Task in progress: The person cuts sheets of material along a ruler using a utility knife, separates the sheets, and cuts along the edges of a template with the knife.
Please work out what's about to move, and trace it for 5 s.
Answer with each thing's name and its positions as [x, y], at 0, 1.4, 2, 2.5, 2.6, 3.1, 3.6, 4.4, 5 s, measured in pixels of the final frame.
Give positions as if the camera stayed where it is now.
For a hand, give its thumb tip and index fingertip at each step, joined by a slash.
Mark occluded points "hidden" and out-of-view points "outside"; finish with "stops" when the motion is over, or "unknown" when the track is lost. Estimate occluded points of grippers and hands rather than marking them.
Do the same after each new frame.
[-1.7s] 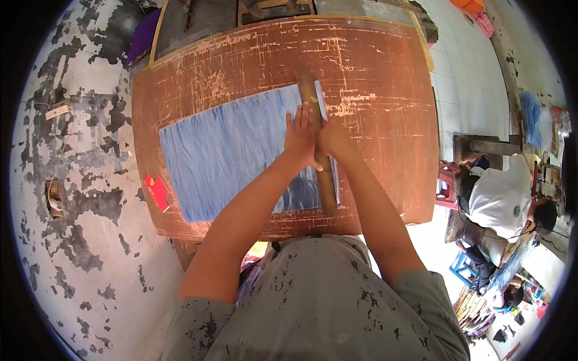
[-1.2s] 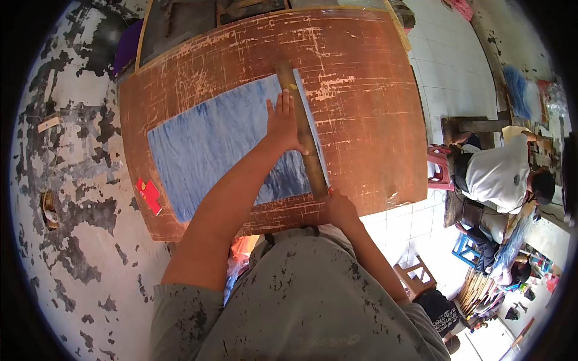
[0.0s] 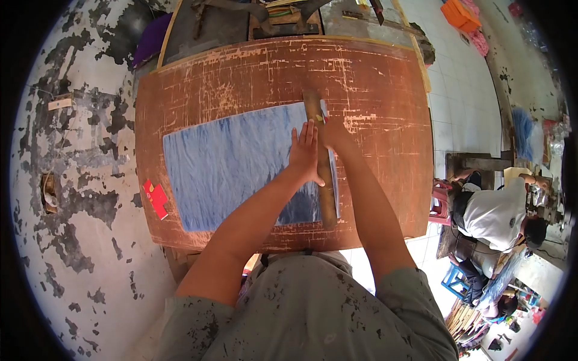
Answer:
red utility knife: [324, 118] [323, 103] [333, 163] [339, 221] [340, 224] [340, 140] [325, 109] [337, 215] [349, 230]
right hand: [319, 139]/[326, 133] [320, 116]/[324, 117] [322, 175]/[328, 170] [337, 223]/[341, 226] [337, 230]/[342, 232] [337, 144]/[340, 147] [318, 124]/[323, 128] [332, 224]/[336, 224] [348, 234]/[350, 238]

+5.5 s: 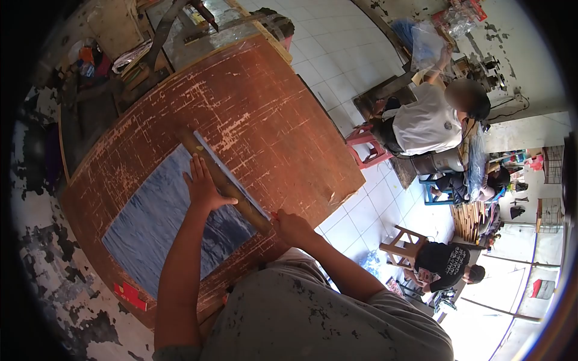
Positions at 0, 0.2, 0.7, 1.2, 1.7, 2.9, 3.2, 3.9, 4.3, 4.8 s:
red utility knife: [275, 215] [273, 214] [263, 210] [242, 190] [200, 137] [280, 229] [271, 208] [207, 145] [234, 175] [200, 133]
right hand: [272, 220]/[280, 219] [271, 220]/[278, 218] [262, 217]/[268, 212] [236, 199]/[245, 193] [199, 145]/[207, 142] [278, 232]/[285, 233] [267, 208]/[276, 210] [210, 162]/[215, 155] [231, 181]/[238, 180] [205, 149]/[210, 149]

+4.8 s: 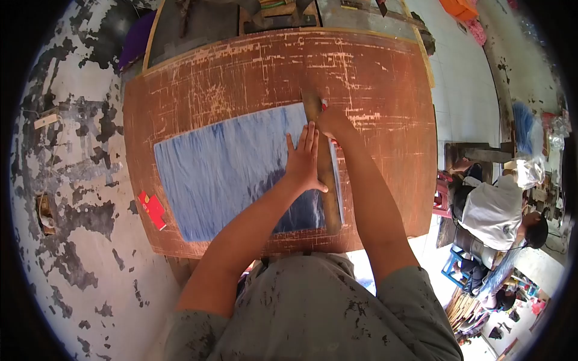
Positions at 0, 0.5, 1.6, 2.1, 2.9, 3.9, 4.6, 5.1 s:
red utility knife: [324, 104] [339, 154] [332, 116] [327, 123] [329, 121] [337, 185] [331, 151] [335, 172]
right hand: [321, 121]/[324, 124] [334, 156]/[337, 156] [327, 121]/[331, 119] [323, 134]/[327, 133] [319, 129]/[327, 133] [328, 189]/[336, 191] [326, 166]/[326, 149] [324, 188]/[330, 181]

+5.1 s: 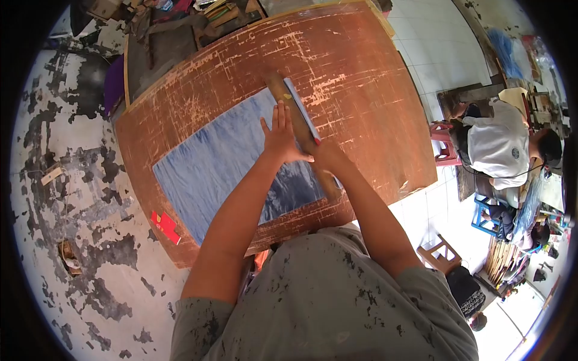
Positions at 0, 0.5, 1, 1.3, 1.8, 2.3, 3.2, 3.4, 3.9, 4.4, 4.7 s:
red utility knife: [319, 142] [338, 180] [326, 157] [318, 147] [317, 143] [342, 198] [372, 169] [408, 200] [396, 256] [347, 200] [346, 183]
narrow blue plastic strip: hidden hidden hidden hidden hidden hidden [323, 132] [364, 161] [399, 222] [367, 201] [367, 201]
right hand: [312, 159]/[317, 151] [335, 187]/[341, 189] [321, 168]/[325, 163] [313, 156]/[320, 153] [311, 157]/[316, 148] [339, 204]/[346, 206] [369, 182]/[368, 179] [401, 208]/[402, 207] [395, 254]/[398, 251] [337, 205]/[349, 189] [333, 193]/[342, 176]

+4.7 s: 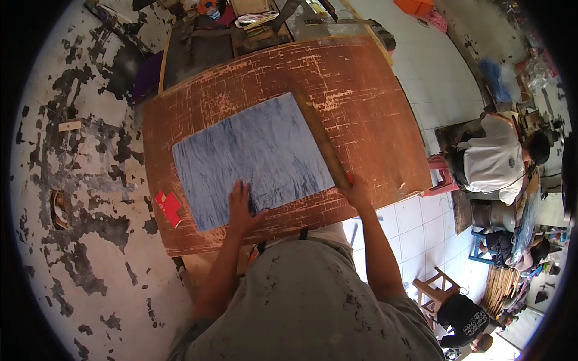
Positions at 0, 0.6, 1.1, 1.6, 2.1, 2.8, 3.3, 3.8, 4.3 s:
red utility knife: [350, 179] [391, 188] [398, 181] [395, 172] [391, 169] stops
long brown ruler: [322, 136] [369, 140] [385, 138] [378, 130] stops
blue translucent plastic sheets: [250, 161] [255, 160] [255, 160] [255, 160] [255, 160] [255, 159] [259, 156] [256, 134] [252, 130]
left hand: [269, 211]/[246, 183] [231, 223]/[213, 201] [246, 223]/[226, 195] [285, 208]/[279, 177] [282, 208]/[278, 187] [279, 204]/[294, 196] [279, 206]/[291, 197] [251, 168]/[258, 151] [244, 152]/[244, 140]
right hand: [337, 187]/[346, 174] [381, 188]/[390, 191] [385, 178]/[390, 183] [385, 168]/[394, 171] [367, 171]/[374, 165] [325, 194]/[318, 195] [288, 195]/[292, 180] [266, 161]/[275, 141] [262, 148]/[269, 134]

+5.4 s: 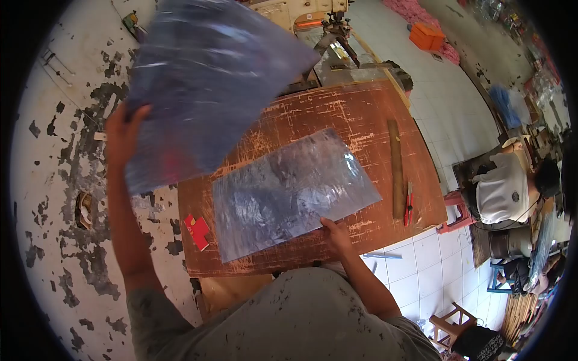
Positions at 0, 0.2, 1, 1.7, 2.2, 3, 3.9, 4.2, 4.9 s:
blue translucent plastic sheets: [206, 81] [108, 121] [136, 295] [256, 199] [292, 205] stops
blue translucent plastic sheets: [291, 193] [293, 172] [217, 138] stops
left hand: [146, 106]/[140, 101] [51, 172]/[48, 168] [115, 334]/[105, 332] [216, 233]/[218, 214] [309, 260]/[311, 244] [260, 245]/[230, 238] [359, 209]/[351, 189] [358, 208]/[350, 188] [261, 223]/[260, 219]
right hand: [322, 218]/[321, 214] [315, 202]/[314, 197] [220, 154]/[223, 160] [373, 177]/[332, 183] [363, 216]/[361, 203] [357, 238]/[371, 214] [367, 247]/[379, 225] [359, 240]/[367, 217] [358, 237]/[361, 214]

